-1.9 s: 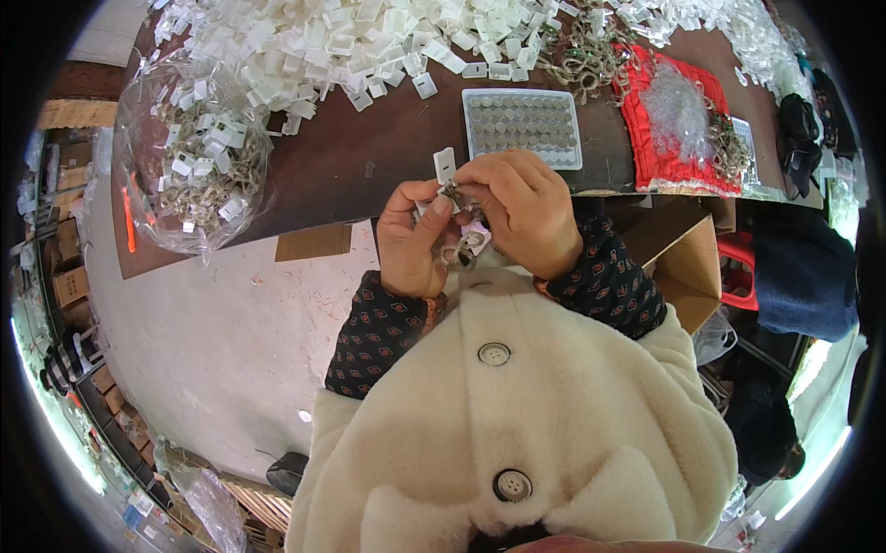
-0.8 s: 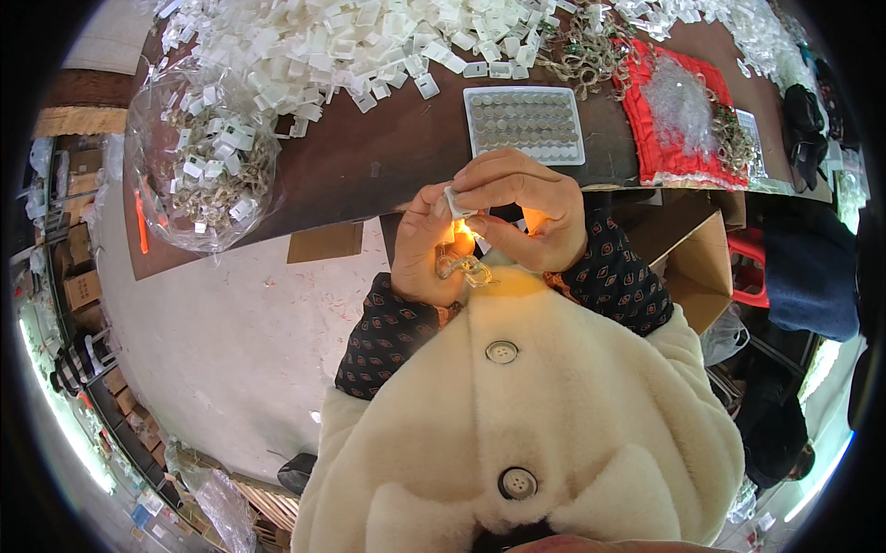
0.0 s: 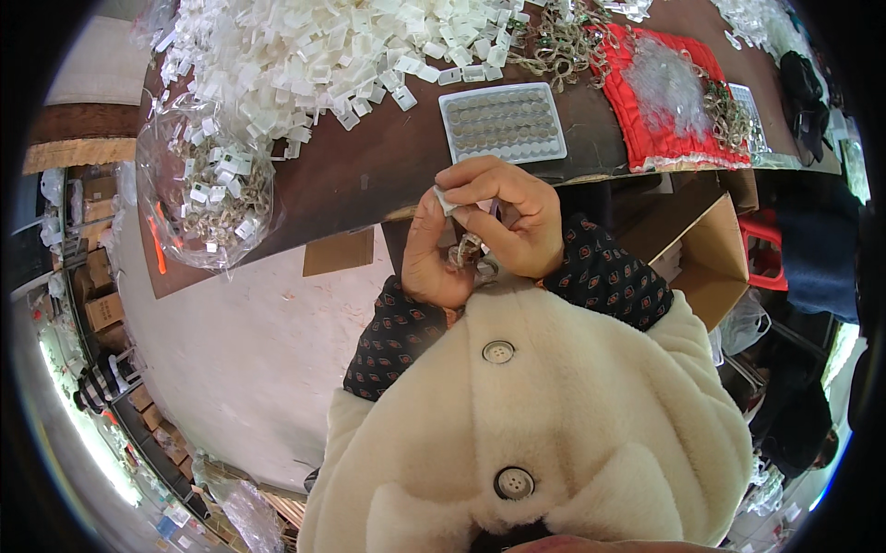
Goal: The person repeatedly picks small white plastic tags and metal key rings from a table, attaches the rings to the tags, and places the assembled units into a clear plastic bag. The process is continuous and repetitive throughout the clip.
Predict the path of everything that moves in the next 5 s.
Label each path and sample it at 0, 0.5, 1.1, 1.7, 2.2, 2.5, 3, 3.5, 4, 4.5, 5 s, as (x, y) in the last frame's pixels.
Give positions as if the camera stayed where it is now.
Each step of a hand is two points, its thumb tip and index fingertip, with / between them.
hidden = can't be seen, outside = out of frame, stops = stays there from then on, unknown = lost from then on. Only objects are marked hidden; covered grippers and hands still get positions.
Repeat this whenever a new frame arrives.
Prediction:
white battery case with twine light string: (448, 202) (442, 200) (441, 212) (463, 208) (517, 200) (498, 205) (484, 209) (470, 212) (235, 167) hidden hidden
left hand: (423, 185)/(451, 179) (416, 191)/(444, 181) (418, 213)/(435, 203) (441, 208)/(462, 200) (499, 203)/(503, 188) (481, 206)/(485, 190) (466, 213)/(466, 197) (451, 206)/(447, 192) (255, 147)/(240, 134) (409, 79)/(412, 68) (461, 168)/(451, 128)
right hand: (463, 212)/(452, 196) (464, 213)/(451, 196) (629, 138)/(631, 125) (663, 127)/(667, 120) (544, 186)/(542, 184) (526, 195)/(522, 190) (508, 195)/(502, 191) (499, 199)/(488, 186) (503, 186)/(497, 161) (537, 170)/(531, 148) (493, 175)/(491, 147)

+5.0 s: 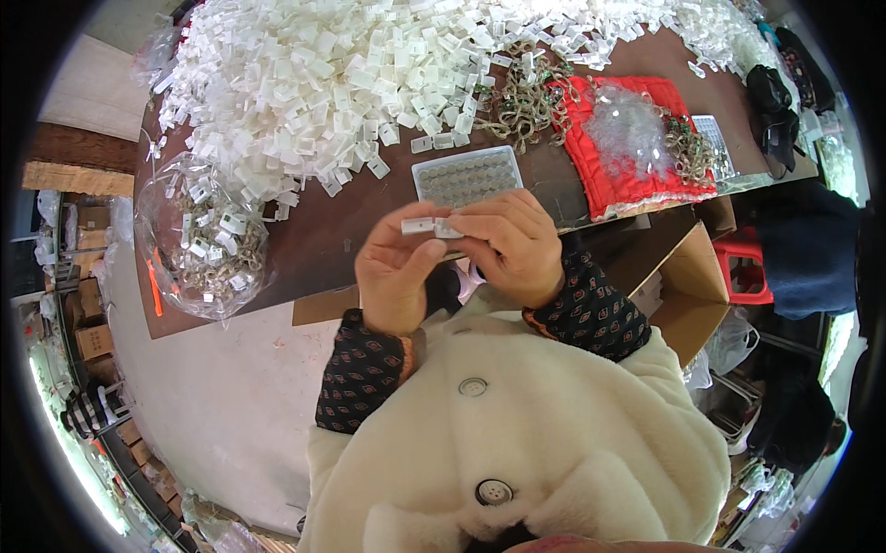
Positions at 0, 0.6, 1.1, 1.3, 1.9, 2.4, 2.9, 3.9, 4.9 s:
white hinged plastic case: (432, 227) (410, 225) (415, 228) (418, 228) (414, 227) (402, 238) (396, 245) (393, 251) (398, 242)
twine LED light string: hidden hidden hidden hidden (539, 59) (445, 240) (427, 258) (437, 286) (444, 278)
left hand: (429, 236)/(421, 198) (412, 240)/(409, 226) (415, 243)/(409, 235) (418, 241)/(412, 233) (413, 241)/(411, 230) (413, 255)/(400, 229) (411, 264)/(399, 238) (410, 272)/(384, 262) (401, 268)/(393, 256)
right hand: (459, 239)/(455, 216) (496, 83)/(496, 75) (537, 59)/(535, 56) (523, 73)/(524, 67) (545, 52)/(532, 46) (450, 238)/(435, 216) (440, 251)/(432, 240) (437, 268)/(427, 255) (440, 275)/(418, 253)

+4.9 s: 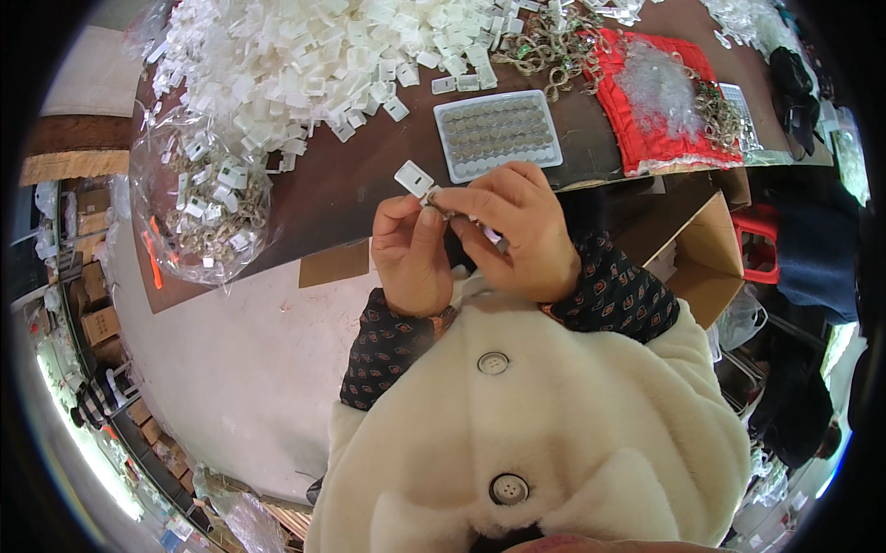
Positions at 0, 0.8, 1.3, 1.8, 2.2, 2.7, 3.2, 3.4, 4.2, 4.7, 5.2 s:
white hinged plastic case: (421, 187) (443, 187) (451, 175) (447, 181) (445, 177) (435, 182) (459, 209) (452, 217) (460, 209) (475, 207) (499, 210)
twine LED light string: (473, 228) (479, 224) (476, 228) (480, 218) (476, 229) (472, 243) (466, 259) (460, 259) (468, 250) (480, 248) (492, 252)
left hand: (424, 217)/(415, 203) (429, 210)/(434, 194) (446, 205)/(442, 187) (435, 202)/(441, 188) (444, 206)/(448, 197) (432, 206)/(441, 195) (435, 218)/(447, 211) (432, 219)/(447, 200) (434, 202)/(459, 204) (452, 204)/(468, 202) (477, 207)/(489, 198)
right hand: (468, 224)/(446, 198) (522, 147)/(514, 136) (492, 197)/(473, 184) (509, 155)/(495, 136) (485, 197)/(480, 183) (464, 232)/(458, 198) (472, 209)/(465, 194) (477, 228)/(462, 220) (562, 195)/(558, 169) (648, 128)/(650, 123) (558, 186)/(550, 172)

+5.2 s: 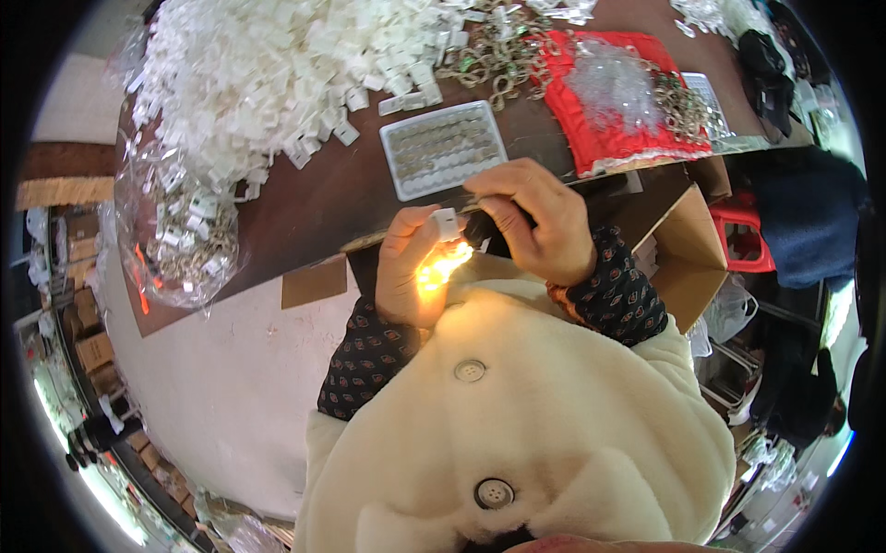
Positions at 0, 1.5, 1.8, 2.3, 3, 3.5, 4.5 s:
white hinged plastic case: (446, 224) (387, 229) (381, 233) (371, 240) (356, 250) (352, 259) hidden
twine LED light string: (442, 265) (403, 258) (398, 259) (390, 261) hidden hidden hidden
white hinged plastic case: hidden hidden (387, 189) (375, 198) (364, 221) (355, 230) (347, 213)
twine LED light string: hidden hidden hidden (497, 44) (400, 235) (396, 252) (389, 259)
left hand: (424, 222)/(436, 213) (377, 220)/(387, 200) (388, 207)/(405, 191) (372, 213)/(390, 197) (378, 233)/(366, 206) (383, 246)/(363, 221) (350, 234)/(342, 227)
right hand: (499, 195)/(487, 182) (445, 83)/(450, 73) (423, 179)/(421, 169) (488, 42)/(477, 29) (411, 211)/(381, 203) (403, 240)/(369, 224) (383, 239)/(378, 215)

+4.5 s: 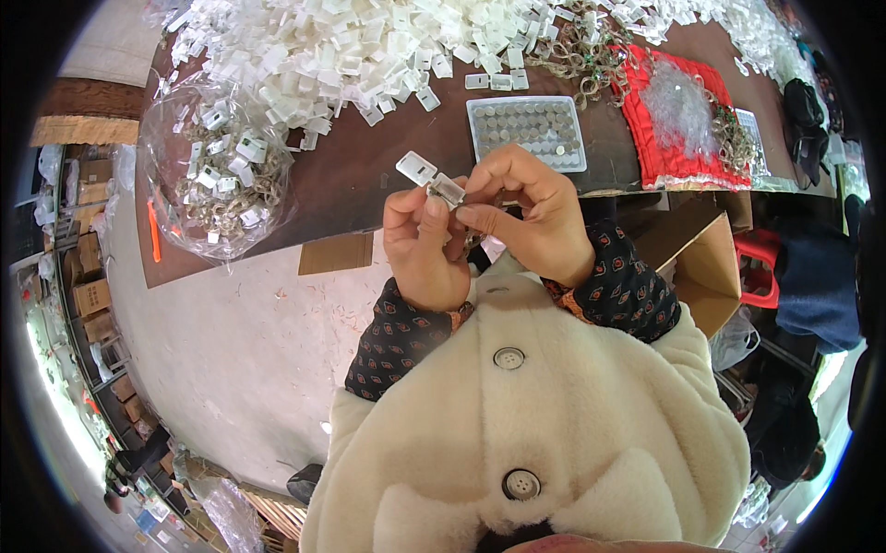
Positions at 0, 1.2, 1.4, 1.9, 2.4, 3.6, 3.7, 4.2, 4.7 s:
white hinged plastic case: (431, 180) (484, 177) (485, 174) (491, 177) (493, 175) (470, 163) (456, 167) (471, 179) (448, 216)
twine LED light string: (469, 235) (498, 231) (502, 230) (494, 244) (498, 244) (495, 221) (484, 218) (477, 245) (469, 257)
left hand: (428, 203)/(419, 194) (473, 200)/(474, 187) (477, 203)/(473, 189) (480, 204)/(479, 187) (482, 200)/(482, 188) (470, 179)/(473, 171) (459, 179)/(463, 172) (462, 202)/(463, 193) (430, 213)/(438, 199)
right hand: (468, 213)/(470, 187) (562, 153)/(555, 143) (524, 194)/(520, 181) (519, 207)/(509, 187) (530, 197)/(516, 185) (499, 196)/(483, 178) (489, 201)/(473, 178) (480, 173)/(477, 160) (469, 227)/(445, 219)

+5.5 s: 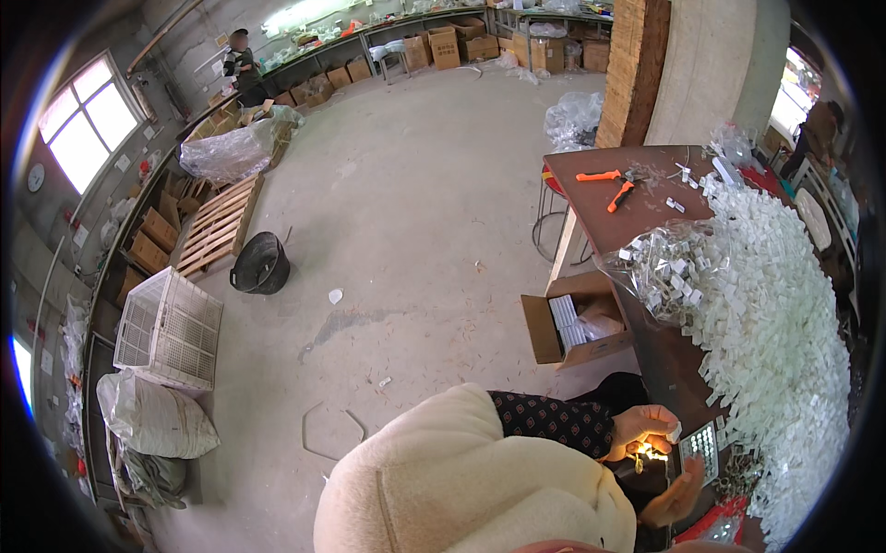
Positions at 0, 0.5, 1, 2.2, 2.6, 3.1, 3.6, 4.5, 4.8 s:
white hinged plastic case: (673, 433) (670, 441) (666, 447) (671, 461) (682, 468) (688, 459) (678, 454) hidden hidden
twine LED light string: (645, 452) (639, 456) (637, 458) (649, 472) (660, 476) (666, 464) (660, 464) hidden hidden
white hinged plastic case: (722, 422) (722, 422) (722, 422) (722, 422) (722, 422) (722, 422) (722, 422) (692, 421) (682, 419)
left hand: (672, 425)/(672, 428) (668, 436)/(669, 436) (666, 442)/(666, 442) (676, 450)/(674, 454) (685, 455)/(687, 460) (685, 453)/(689, 449) (674, 449)/(681, 444) (688, 431)/(691, 427) (681, 422)/(681, 425)
right hand: (690, 477)/(701, 460) (693, 541)/(700, 542) (698, 543)/(707, 544) (705, 540)/(712, 537) (706, 512)/(720, 506) (691, 471)/(703, 463) (680, 465)/(686, 464) (697, 439)/(696, 440) (742, 449)/(748, 447)

